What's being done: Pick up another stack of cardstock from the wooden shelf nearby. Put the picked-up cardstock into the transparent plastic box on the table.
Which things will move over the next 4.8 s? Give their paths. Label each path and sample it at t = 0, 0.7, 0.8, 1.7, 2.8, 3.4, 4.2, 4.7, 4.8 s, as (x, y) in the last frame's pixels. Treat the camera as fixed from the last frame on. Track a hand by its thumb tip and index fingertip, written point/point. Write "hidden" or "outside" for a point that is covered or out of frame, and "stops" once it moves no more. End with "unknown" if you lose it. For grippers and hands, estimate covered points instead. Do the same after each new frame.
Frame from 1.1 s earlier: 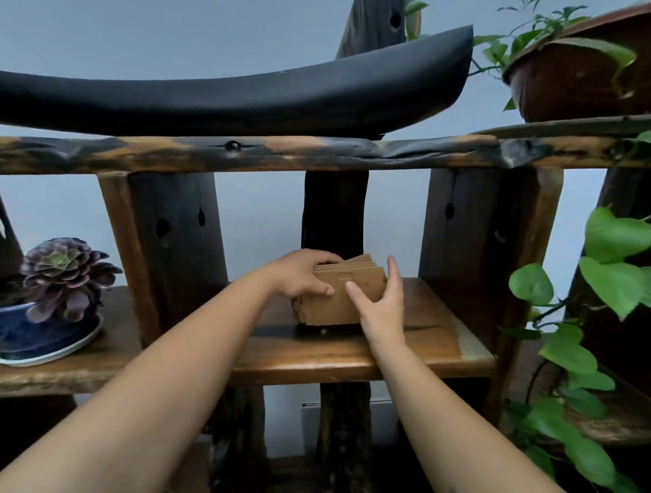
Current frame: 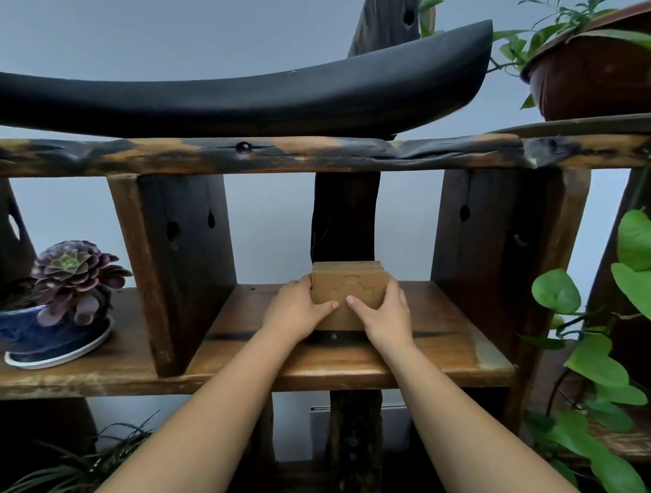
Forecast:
stack of brown cardstock: (349, 297) (345, 297) (345, 296) (362, 335) outside hidden hidden hidden hidden
left hand: (338, 300)/(321, 278) (325, 302)/(315, 285) (324, 301)/(313, 285) (338, 339)/(320, 319) outside unknown
right hand: (349, 294)/(378, 275) (360, 303)/(382, 275) (361, 302)/(384, 277) (387, 336)/(400, 323) outside unknown

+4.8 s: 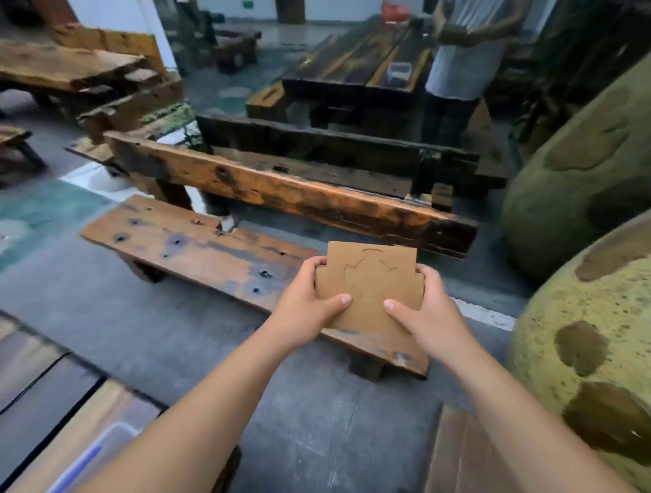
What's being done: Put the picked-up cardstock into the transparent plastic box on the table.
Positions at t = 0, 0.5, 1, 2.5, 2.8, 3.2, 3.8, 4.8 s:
stack of brown cardstock: (370, 288) (160, 364) (12, 491) outside outside stops
left hand: (350, 297)/(332, 261) (137, 393)/(103, 373) outside outside outside outside outside outside
right hand: (384, 299)/(410, 263) (180, 363)/(188, 316) (33, 485)/(50, 430) outside/(131, 464) outside outside (101, 450)/outside outside/(154, 463)

